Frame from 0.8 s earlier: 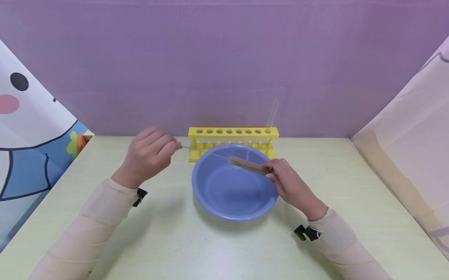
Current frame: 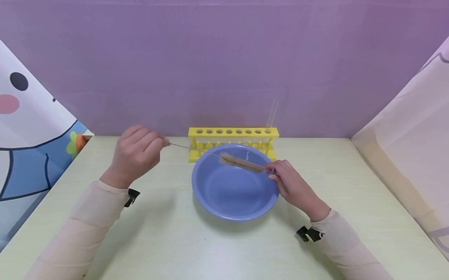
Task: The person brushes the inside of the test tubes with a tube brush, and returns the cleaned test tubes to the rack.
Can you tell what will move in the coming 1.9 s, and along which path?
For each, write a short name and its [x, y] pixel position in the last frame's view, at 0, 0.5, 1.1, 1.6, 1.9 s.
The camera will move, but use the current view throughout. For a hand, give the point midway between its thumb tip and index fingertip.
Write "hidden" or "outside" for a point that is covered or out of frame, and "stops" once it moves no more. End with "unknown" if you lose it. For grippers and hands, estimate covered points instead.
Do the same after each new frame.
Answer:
wire tube brush with brown bristles: [225, 158] [217, 155] [210, 153] [203, 150] [197, 144]
left hand: [160, 140] [150, 138] [143, 137] [132, 134] [125, 132]
right hand: [266, 173] [269, 173] [272, 174] [275, 173] [277, 171]

